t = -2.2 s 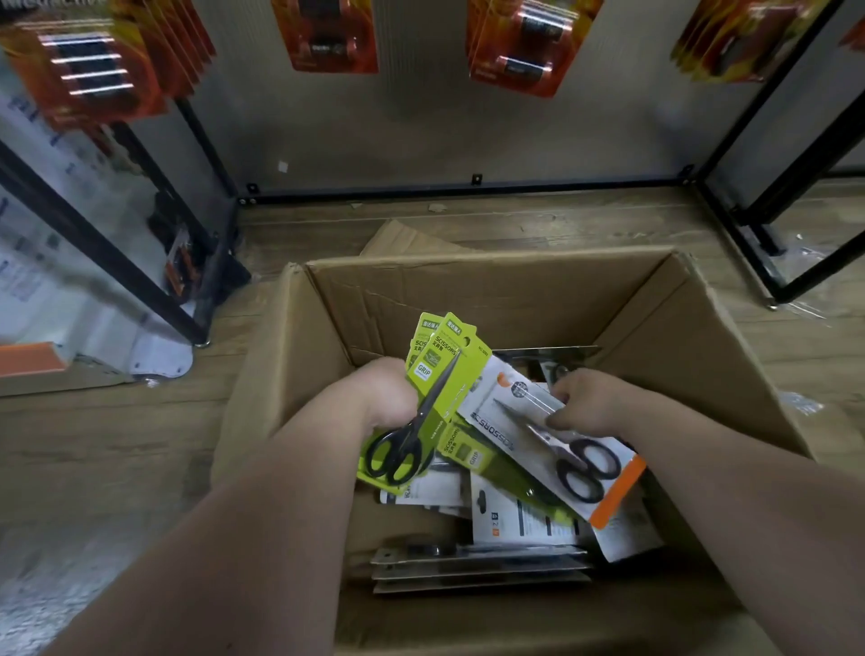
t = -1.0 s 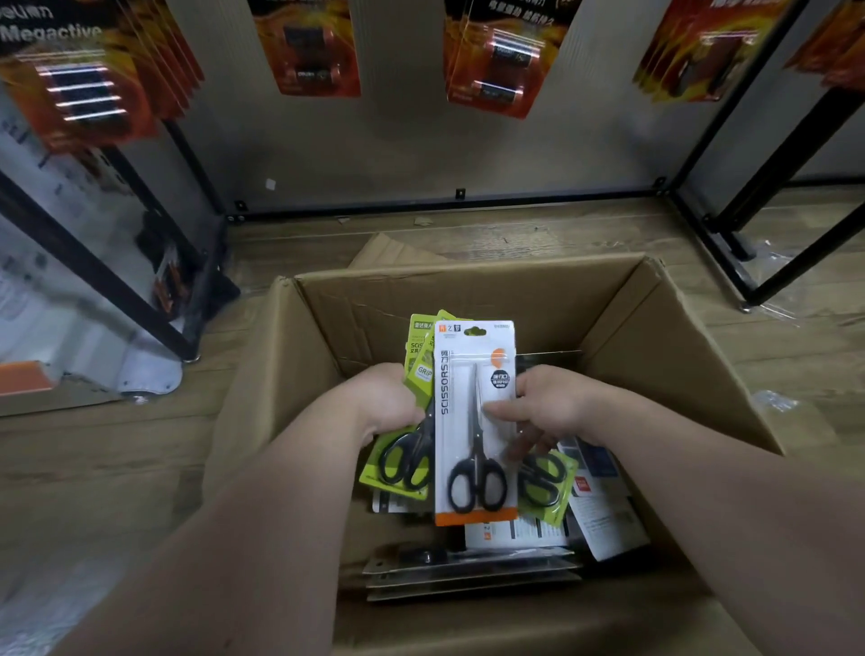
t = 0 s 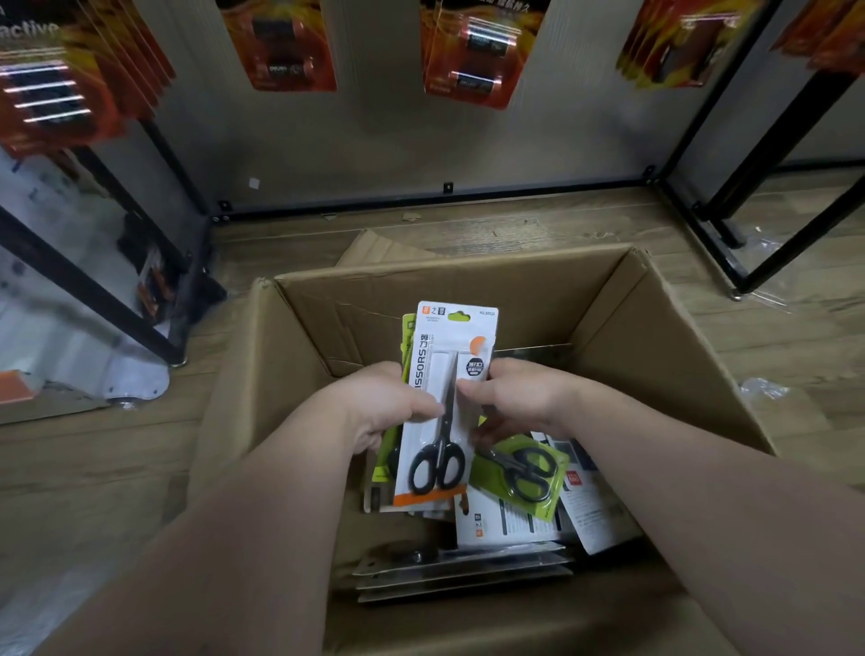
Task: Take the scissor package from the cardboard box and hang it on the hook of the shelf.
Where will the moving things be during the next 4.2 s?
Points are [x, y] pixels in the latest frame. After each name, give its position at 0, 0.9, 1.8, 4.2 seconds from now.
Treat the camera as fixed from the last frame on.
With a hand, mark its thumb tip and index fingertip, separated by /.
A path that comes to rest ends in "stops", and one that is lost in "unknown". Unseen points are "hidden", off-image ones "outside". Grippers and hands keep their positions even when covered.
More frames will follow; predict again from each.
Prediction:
green scissors package: [392, 438] [355, 443] [389, 452] hidden
white and orange scissors package: [446, 406] [407, 410] [409, 410] hidden
green scissors package: [507, 468] [490, 453] [450, 412] hidden
left hand: [440, 419]/[445, 399] [401, 408]/[412, 398] [442, 406]/[443, 395] unknown
right hand: [456, 388]/[445, 391] [493, 436]/[506, 435] [467, 390]/[461, 400] unknown

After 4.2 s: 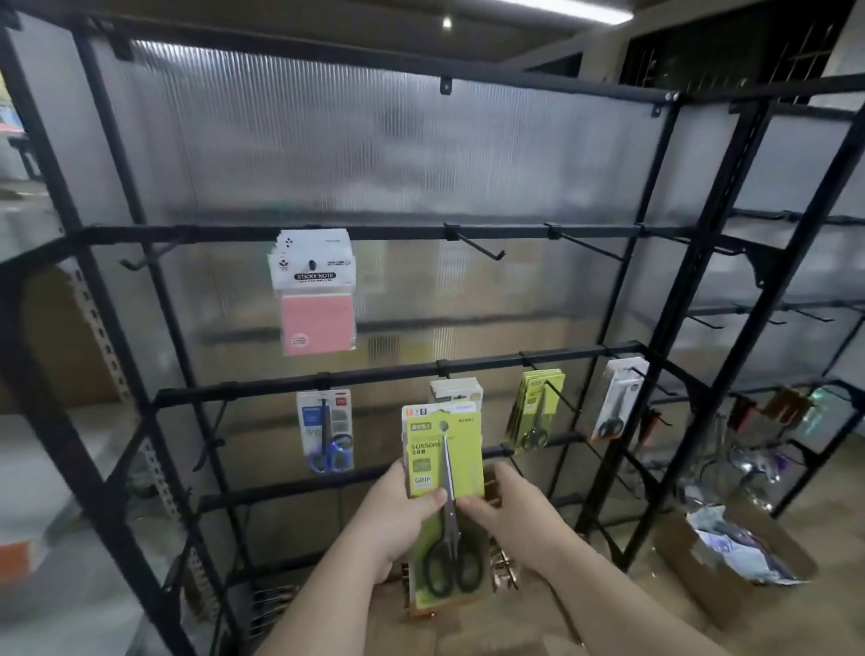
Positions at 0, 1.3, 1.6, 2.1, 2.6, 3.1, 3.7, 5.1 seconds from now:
green scissors package: hidden [490, 397] [489, 404] [488, 408] [482, 409] [471, 413] [487, 405] [585, 447]
white and orange scissors package: hidden [514, 447] [521, 456] [529, 470] [529, 468] [521, 462] [532, 446] [624, 446]
green scissors package: hidden [548, 443] [552, 444] [559, 451] [602, 465] [569, 440] [543, 409] hidden

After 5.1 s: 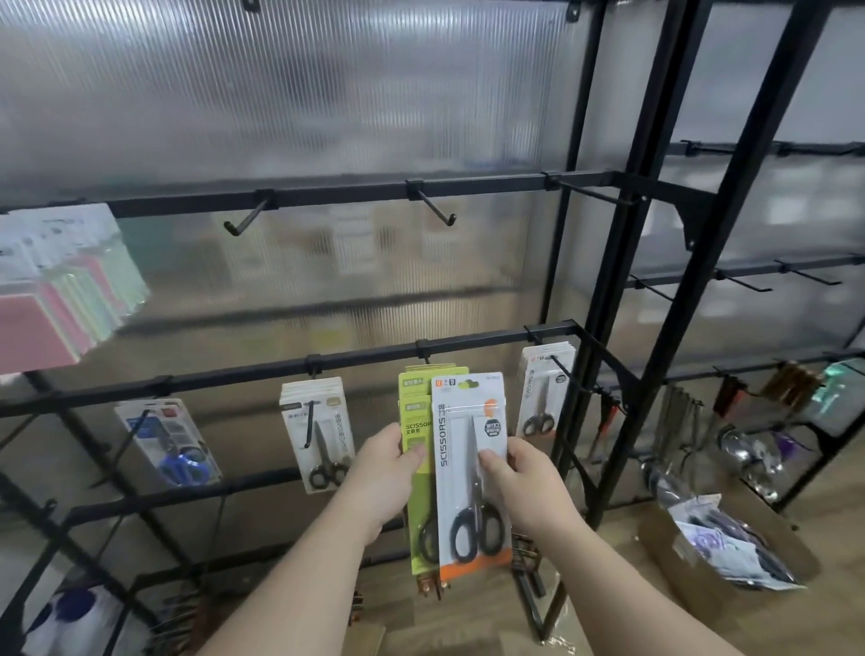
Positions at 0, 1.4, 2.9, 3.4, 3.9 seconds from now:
green scissors package: [419, 476] [563, 410] [545, 400] [493, 441] [297, 504]
green scissors package: [412, 387] [513, 379] [508, 373] [472, 369] [341, 421]
white and orange scissors package: [472, 473] [590, 453] [554, 392] [544, 396] [544, 396]
left hand: [427, 440]/[438, 434] [498, 426]/[494, 432] [494, 419]/[500, 415] [456, 419]/[463, 411] [367, 446]/[368, 437]
right hand: [485, 450]/[479, 455] [601, 436]/[601, 436] [546, 410]/[544, 422] [502, 416]/[497, 444] [400, 457]/[396, 467]

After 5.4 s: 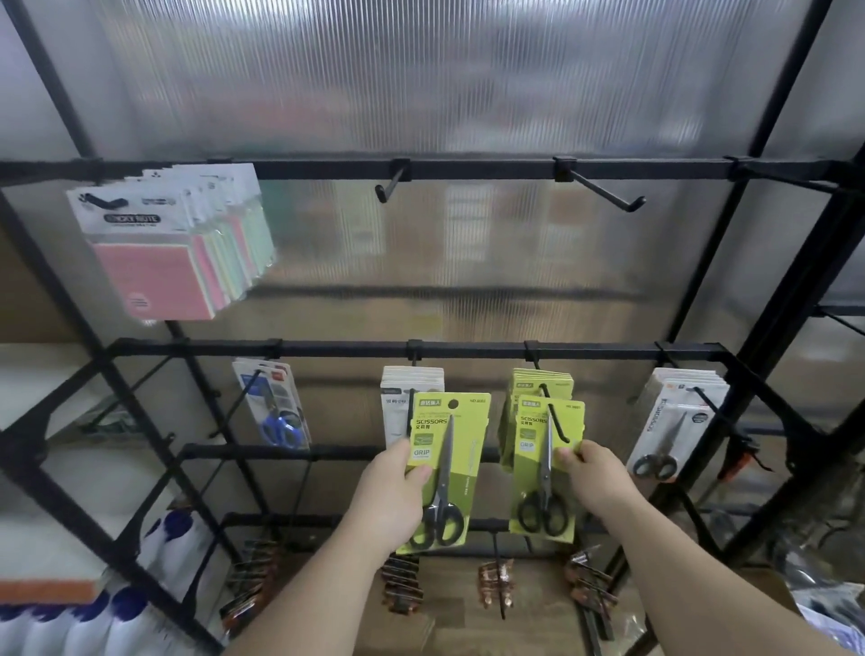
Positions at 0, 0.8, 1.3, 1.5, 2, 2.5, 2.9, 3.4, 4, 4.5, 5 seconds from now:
green scissors package: [546, 468] [543, 416] [543, 416] [543, 416] [543, 416] [543, 416] hidden hidden hidden hidden hidden
green scissors package: [445, 471] [460, 465] [511, 499] [547, 511] [561, 518] [549, 474] [538, 438] [539, 434] [523, 436] [523, 436] hidden
left hand: [426, 460]/[438, 443] [442, 454]/[454, 441] [483, 474]/[492, 468] [464, 471]/[461, 459] [443, 483]/[440, 458] [430, 478]/[428, 458] [388, 482]/[383, 457] [391, 499]/[387, 471] [272, 522]/[279, 488] [226, 569]/[237, 531] outside
right hand: [561, 448]/[570, 473] [518, 483]/[517, 500] [531, 488]/[514, 475] [563, 499]/[547, 493] [578, 508]/[573, 515] [563, 464]/[565, 479] [554, 439]/[555, 445] [522, 473]/[525, 470] [375, 512]/[396, 495] [304, 587]/[333, 570] outside

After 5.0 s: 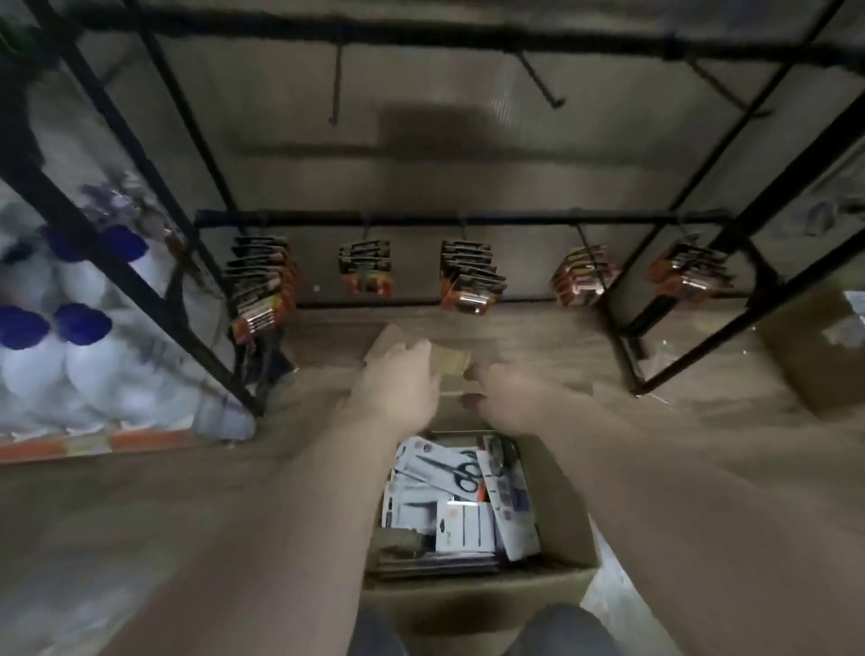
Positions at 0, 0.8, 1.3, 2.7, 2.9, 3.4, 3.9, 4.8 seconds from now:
pair of white and orange scissors packages: [443, 469] [443, 469] [428, 479] [418, 495] [421, 501] [427, 470] [445, 481] [448, 483]
left hand: [437, 367]/[426, 356] [412, 454]/[406, 452] [401, 454]/[398, 447] [394, 459]/[394, 452] [396, 461]/[395, 451] [397, 446]/[394, 429] [416, 456]/[399, 438] [442, 480]/[434, 473]
right hand: [462, 392]/[471, 380] [443, 462]/[445, 445] [436, 471]/[433, 442] [426, 481]/[427, 461] [427, 490]/[425, 464] [427, 452]/[436, 448] [445, 460]/[450, 459] [452, 466]/[446, 470]

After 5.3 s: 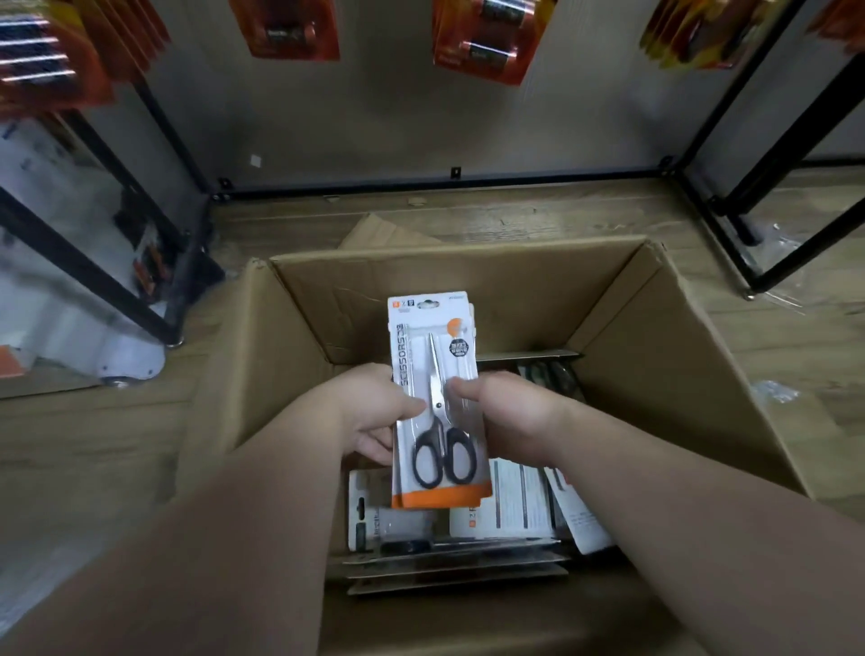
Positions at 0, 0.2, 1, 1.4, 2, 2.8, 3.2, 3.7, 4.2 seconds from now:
pair of white and orange scissors packages: [438, 400] [421, 403] [384, 406] [380, 407] [390, 426] [381, 432] [383, 444] [383, 448] [379, 451]
white and orange scissors package: [507, 500] [507, 500] [492, 456] [507, 418] [443, 406] [431, 412] stops
left hand: [423, 409]/[428, 397] [401, 406]/[417, 395] [358, 395]/[371, 401] [358, 393]/[367, 397] [393, 407]/[414, 394] [408, 417]/[436, 396] [423, 426]/[435, 400] [418, 422]/[423, 397] [422, 414]/[415, 405]
right hand: [446, 391]/[432, 397] [454, 375]/[452, 408] [469, 417]/[476, 420] [494, 357]/[507, 373] [444, 374]/[427, 373] [423, 390]/[462, 362] [423, 386]/[456, 363] [421, 378]/[456, 354] [436, 371]/[456, 357]

